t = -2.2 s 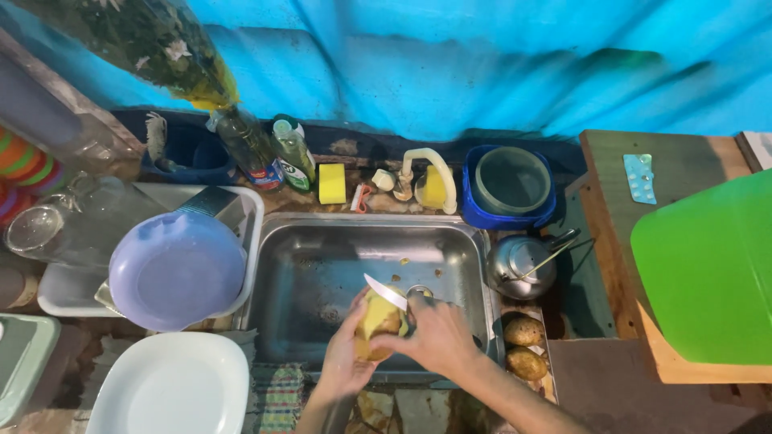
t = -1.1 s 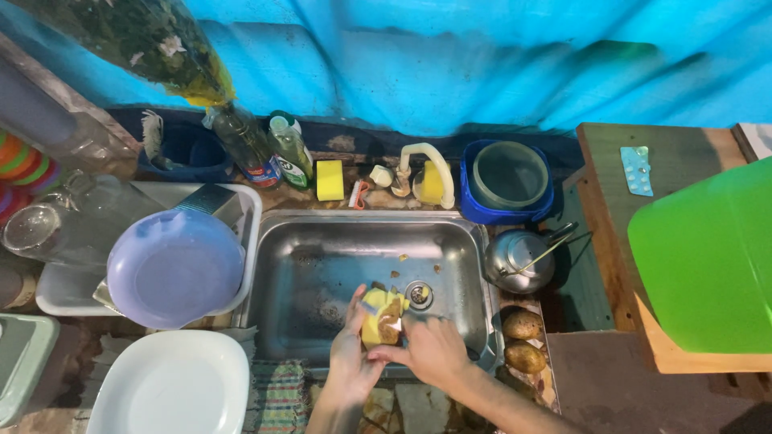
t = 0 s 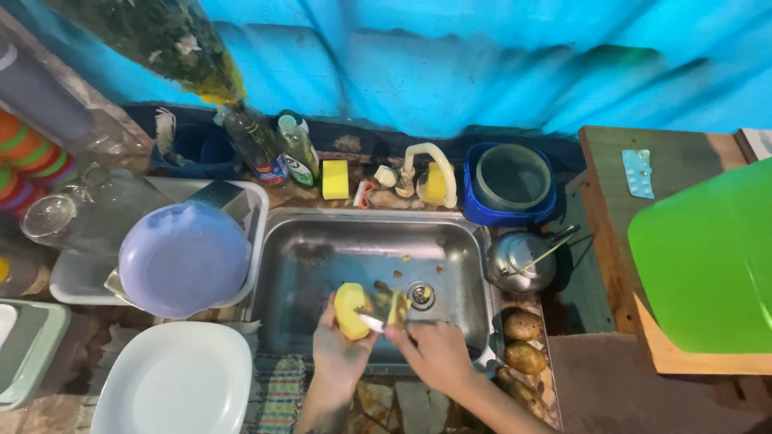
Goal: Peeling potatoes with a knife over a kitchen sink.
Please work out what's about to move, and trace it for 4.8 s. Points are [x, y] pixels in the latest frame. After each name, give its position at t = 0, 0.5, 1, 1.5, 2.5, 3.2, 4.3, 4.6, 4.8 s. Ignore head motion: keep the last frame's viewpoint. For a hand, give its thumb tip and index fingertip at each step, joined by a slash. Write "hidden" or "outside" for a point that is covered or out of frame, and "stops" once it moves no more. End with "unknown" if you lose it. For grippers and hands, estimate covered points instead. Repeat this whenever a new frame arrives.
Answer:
potato, peeled yellow: [352, 311] [355, 337] [366, 325] [374, 335] [387, 328] [380, 344] [387, 336] [382, 343] [376, 341]
black-handled knife: [388, 329] [400, 326] [429, 298] [425, 305] [424, 325] [423, 334] [415, 309] [421, 294] [404, 313]
left hand: [330, 301]/[349, 290] [359, 331]/[343, 313] [380, 338]/[351, 299] [387, 343]/[357, 310] [403, 342]/[369, 302] [382, 346]/[362, 317] [365, 314]/[388, 302] [366, 324]/[385, 309] [352, 319]/[384, 318]
right hand: [390, 334]/[407, 345] [388, 335]/[408, 339] [412, 310]/[415, 314] [417, 328]/[427, 307] [430, 331]/[429, 329] [421, 340]/[421, 338] [400, 327]/[430, 326] [407, 304]/[423, 313] [390, 335]/[418, 327]

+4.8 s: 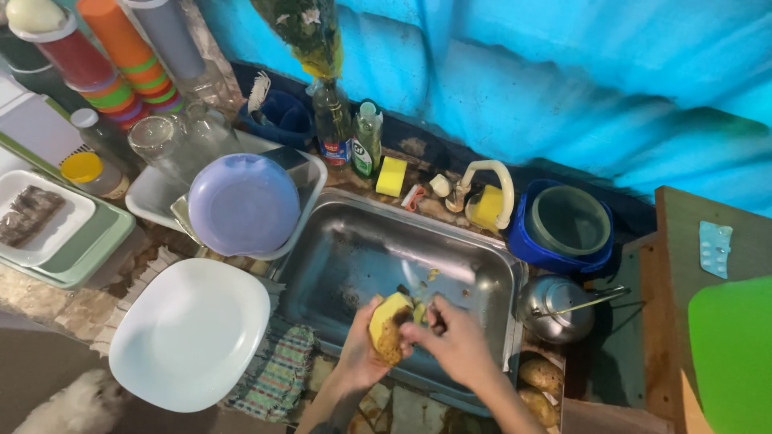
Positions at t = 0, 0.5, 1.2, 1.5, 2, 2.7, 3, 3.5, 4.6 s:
potato, peeled yellow: [390, 327] [401, 321] [404, 322] [401, 322] [404, 322] [408, 324] [406, 323] [407, 327] [399, 323]
black-handled knife: [425, 307] [428, 304] [425, 304] [417, 311] [424, 305] [433, 306] [428, 316] [427, 327] [426, 311]
left hand: [374, 299]/[404, 309] [386, 299]/[413, 305] [388, 298]/[413, 303] [388, 293]/[415, 298] [393, 290]/[412, 299] [400, 295]/[413, 303] [397, 297]/[415, 303] [396, 305]/[418, 309] [377, 301]/[398, 298]
right hand: [406, 322]/[434, 326] [385, 364]/[432, 312] [389, 348]/[434, 319] [392, 334]/[425, 336] [394, 354]/[435, 311] [394, 363]/[440, 317] [399, 360]/[443, 334] [401, 370]/[440, 323] [392, 364]/[430, 303]

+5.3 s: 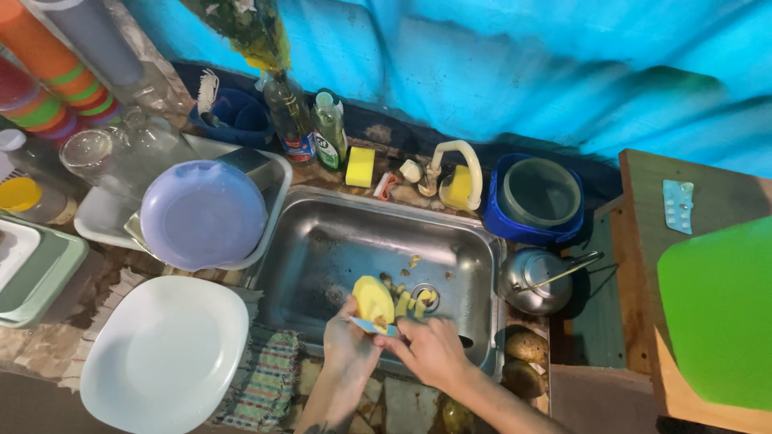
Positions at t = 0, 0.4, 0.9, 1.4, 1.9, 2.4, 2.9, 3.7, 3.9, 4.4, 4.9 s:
potato, peeled yellow: [374, 303] [355, 311] [376, 318] [375, 323] [371, 320] [379, 320] [381, 320] [387, 311] [386, 309] [374, 311] [380, 311]
black-handled knife: [396, 332] [404, 301] [408, 282] [407, 293] [400, 297] [403, 294] [400, 304] [392, 335] [394, 340] [396, 306] [397, 322]
left hand: [350, 292]/[373, 286] [337, 293]/[361, 293] [356, 297]/[386, 302] [359, 297]/[384, 307] [355, 298]/[381, 300] [362, 298]/[382, 297] [368, 296]/[386, 298] [370, 290]/[387, 282] [367, 289]/[383, 282] [358, 291]/[372, 280] [365, 298]/[378, 279]
right hand: [377, 341]/[408, 343] [399, 294]/[411, 325] [386, 300]/[411, 305] [384, 309]/[414, 314] [371, 351]/[412, 317] [372, 371]/[412, 308] [371, 365]/[414, 332] [379, 348]/[408, 350] [379, 348]/[408, 349] [365, 352]/[405, 324] [369, 339]/[405, 338]

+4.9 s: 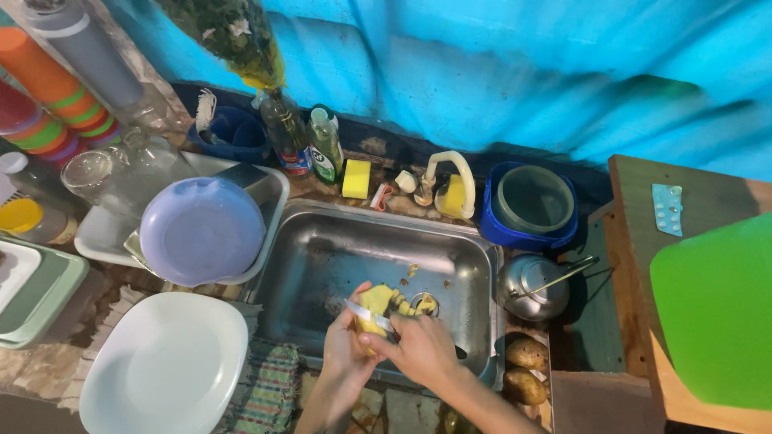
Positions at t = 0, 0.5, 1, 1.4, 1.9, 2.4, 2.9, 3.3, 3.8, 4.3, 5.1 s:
potato, peeled yellow: [373, 316] [370, 315] [382, 304] [380, 309] [372, 317] [358, 315] [353, 318] [352, 322] [349, 324] [349, 323] [371, 327]
black-handled knife: [390, 325] [389, 327] [395, 334] [400, 329] [400, 341] [399, 296] [417, 296] [418, 311] [418, 302] [416, 302] [394, 294]
left hand: [358, 303]/[370, 284] [352, 295]/[366, 280] [361, 290]/[380, 282] [365, 297]/[372, 283] [355, 304]/[370, 298] [341, 302]/[351, 284] [333, 301]/[359, 292] [333, 303]/[362, 298] [327, 302]/[359, 297] [328, 303]/[358, 296] [352, 303]/[374, 291]
right hand: [362, 342]/[398, 342] [369, 355]/[406, 339] [373, 351]/[407, 339] [380, 346]/[413, 333] [382, 347]/[411, 345] [396, 300]/[411, 318] [394, 308]/[423, 313] [391, 330]/[419, 293] [419, 289]/[425, 312] [417, 294]/[429, 310] [366, 375]/[403, 280]

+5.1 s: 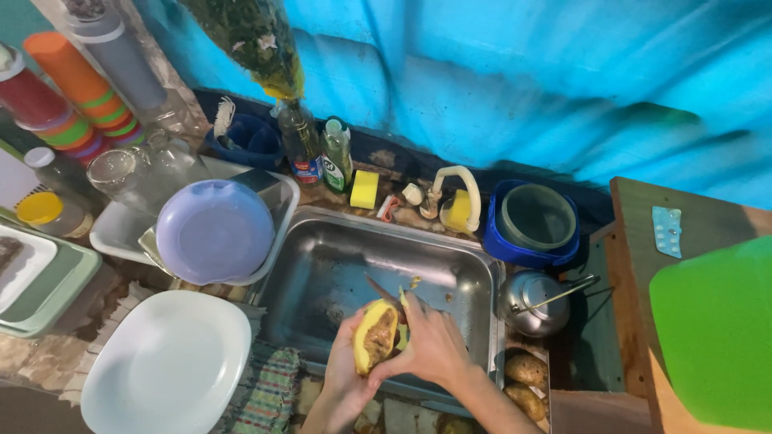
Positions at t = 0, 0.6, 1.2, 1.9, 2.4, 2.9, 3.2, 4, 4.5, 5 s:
potato, peeled yellow: [376, 336] [387, 331] [389, 327] [389, 323] [386, 319] [379, 319] [352, 324] [375, 326] [360, 327] [325, 337]
black-handled knife: [401, 305] [404, 319] [405, 324] [404, 324] [397, 344] [391, 355] [399, 332] [392, 355] [404, 310] [424, 338]
left hand: [359, 311]/[381, 301] [373, 309]/[392, 307] [370, 303]/[388, 294] [370, 301]/[389, 294] [365, 301]/[382, 289] [362, 304]/[384, 301] [333, 304]/[358, 301] [355, 314]/[378, 311] [342, 310]/[366, 314] [305, 320]/[332, 319]
right hand: [370, 384]/[409, 292] [376, 377]/[418, 343] [374, 372]/[411, 345] [372, 370]/[413, 336] [373, 363]/[408, 368] [376, 359]/[403, 371] [403, 332]/[415, 360] [372, 365]/[403, 360] [407, 314]/[415, 335] [420, 348]/[436, 345]

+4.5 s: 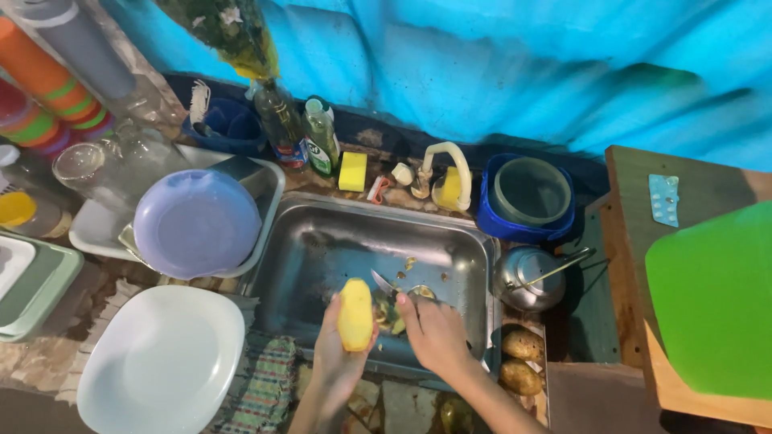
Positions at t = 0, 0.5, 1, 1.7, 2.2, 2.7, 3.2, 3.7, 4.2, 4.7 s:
potato, peeled yellow: [355, 315] [321, 327] [318, 324] [368, 280] [378, 265] [388, 294] [394, 259] [401, 242] [414, 240] [402, 238]
black-handled knife: [398, 295] [421, 320] [435, 344] [447, 214] [390, 181] [375, 206] [403, 223] [420, 225] [440, 226] [433, 254]
curved cream faucet spout: [456, 154] [456, 154] [456, 154] [420, 174] stops
left hand: [335, 299]/[361, 301] [299, 310]/[327, 308] [320, 327]/[314, 301] [372, 279]/[363, 263] [382, 262]/[373, 252] [392, 291]/[383, 277] [395, 253]/[392, 248] [386, 232]/[402, 230] [409, 225]/[425, 234] [410, 260]/[395, 220]
right hand: [401, 299]/[410, 319] [418, 330]/[434, 326] [423, 361]/[442, 356] [429, 221]/[422, 209] [388, 184]/[399, 168] [377, 207]/[370, 186] [393, 220]/[390, 223] [405, 227]/[405, 218] [419, 228]/[418, 216] [404, 228]/[404, 212]

